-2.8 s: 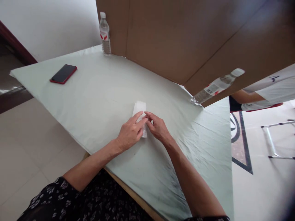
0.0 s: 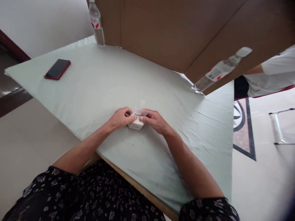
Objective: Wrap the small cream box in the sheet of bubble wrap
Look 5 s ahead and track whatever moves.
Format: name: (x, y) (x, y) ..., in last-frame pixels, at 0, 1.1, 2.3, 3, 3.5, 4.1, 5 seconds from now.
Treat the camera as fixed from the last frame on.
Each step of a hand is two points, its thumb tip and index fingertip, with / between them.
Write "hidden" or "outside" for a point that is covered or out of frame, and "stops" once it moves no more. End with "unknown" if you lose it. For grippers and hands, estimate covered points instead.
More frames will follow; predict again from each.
sheet of bubble wrap: (136, 120) (137, 116) (132, 115) (134, 114) stops
small cream box: (136, 124) (136, 120) (133, 115) (135, 114) stops
left hand: (135, 117)/(132, 116) (135, 119)/(138, 109) (133, 109)/(136, 111) (134, 109)/(135, 108) (131, 110)/(132, 104) (133, 114)/(135, 105) (134, 115)/(135, 103)
right hand: (138, 117)/(136, 117) (139, 102)/(139, 101) (137, 111)/(135, 113) (134, 120)/(136, 104) (134, 125)/(140, 104) (136, 122)/(139, 105) (135, 121)/(139, 106)

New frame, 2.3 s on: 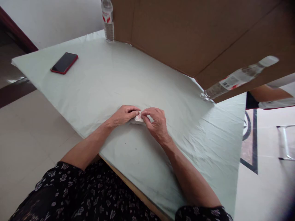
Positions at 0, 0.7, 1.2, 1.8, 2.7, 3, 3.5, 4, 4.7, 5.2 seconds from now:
left hand: (140, 113)/(141, 113) (140, 112)/(141, 111) (137, 112)/(138, 107) (139, 117)/(141, 108) (139, 119)/(141, 105) (134, 111)/(134, 104) (131, 109)/(132, 109) (134, 109)/(131, 114) (130, 109)/(132, 107) (137, 118)/(139, 108)
right hand: (143, 114)/(140, 116) (139, 123)/(142, 106) (139, 129)/(147, 107) (141, 125)/(145, 109) (140, 125)/(145, 109) (147, 121)/(150, 109) (152, 118)/(152, 112) (152, 117)/(152, 114) (156, 115)/(156, 121) (145, 118)/(144, 115)

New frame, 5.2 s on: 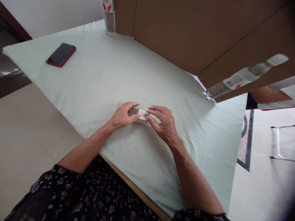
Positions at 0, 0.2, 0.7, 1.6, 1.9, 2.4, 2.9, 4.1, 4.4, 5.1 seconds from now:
sheet of bubble wrap: (142, 116) (140, 115) (140, 114) (146, 116) (145, 116) (144, 110) (149, 106) (152, 106) (149, 106) (146, 109)
small cream box: (142, 116) (141, 115) (140, 114) (145, 122) (142, 126) (146, 117) stops
left hand: (138, 115)/(140, 105) (138, 116)/(140, 105) (141, 116)/(141, 106) (148, 123)/(145, 105) (144, 113)/(144, 105) (138, 106)/(142, 101) (141, 107)/(140, 98) (146, 106)/(143, 107) (130, 100)/(131, 102) (142, 118)/(143, 99)
right hand: (146, 116)/(145, 113) (144, 116)/(141, 116) (147, 109)/(145, 112) (157, 85)/(155, 88) (161, 78)/(157, 82) (156, 106)/(154, 109) (155, 104)/(154, 105) (161, 102)/(158, 105) (162, 101)/(161, 105) (158, 115)/(154, 109)

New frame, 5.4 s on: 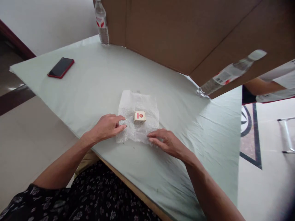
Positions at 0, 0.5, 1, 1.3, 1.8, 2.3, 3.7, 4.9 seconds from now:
sheet of bubble wrap: (138, 117) (138, 117) (138, 117) (137, 116) (137, 117) (138, 117) (138, 117) (138, 108)
small cream box: (140, 117) (154, 116) (179, 121) (179, 121) (179, 121) (179, 121) (139, 117) (139, 117)
left hand: (124, 125)/(124, 121) (129, 134)/(131, 119) (133, 128)/(134, 114) (130, 133)/(133, 113) (125, 125)/(127, 113) (133, 133)/(136, 123) (123, 141)/(130, 131) (134, 119)/(134, 116)
right hand: (150, 139)/(146, 139) (154, 119)/(155, 110) (151, 122)/(151, 110) (138, 133)/(139, 112) (141, 136)/(140, 114) (173, 122)/(178, 108) (138, 123)/(137, 111) (142, 117)/(146, 119)

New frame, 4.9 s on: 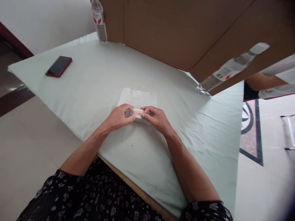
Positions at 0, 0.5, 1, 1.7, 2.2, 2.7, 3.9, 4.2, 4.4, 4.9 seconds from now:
sheet of bubble wrap: (138, 106) (137, 106) (136, 108) (136, 107) (134, 107) (135, 107) (140, 106) (142, 108) stops
left hand: (133, 117)/(133, 114) (136, 114)/(132, 116) (135, 114)/(131, 117) (130, 116)/(130, 110) (119, 115)/(113, 109) (125, 115)/(122, 113) (133, 113)/(134, 113) (135, 117)/(136, 119) stops
right hand: (141, 114)/(145, 117) (141, 115)/(144, 118) (140, 115)/(143, 118) (135, 121)/(132, 120) (134, 121)/(133, 118) (133, 120)/(133, 118) (138, 120)/(134, 115) (145, 117)/(138, 113) (160, 119)/(160, 115) (145, 116)/(155, 104)

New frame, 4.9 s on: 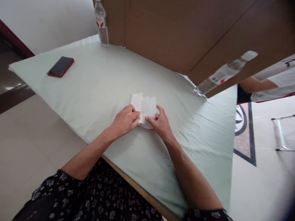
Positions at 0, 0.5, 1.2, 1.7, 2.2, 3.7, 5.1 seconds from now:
sheet of bubble wrap: (144, 110) (143, 109) (140, 108) (140, 109) (139, 108) (141, 110) (137, 124)
left hand: (137, 118)/(138, 118) (138, 118)/(139, 118) (137, 119)/(141, 109) (137, 118)/(141, 109) (137, 119)/(140, 114) (138, 119)/(140, 114) (130, 124)/(136, 119)
right hand: (146, 117)/(156, 105) (144, 112)/(152, 100) (142, 118)/(141, 106) (146, 123)/(137, 106) (146, 107)/(148, 104) (140, 100)/(142, 101) (140, 128)/(136, 124)

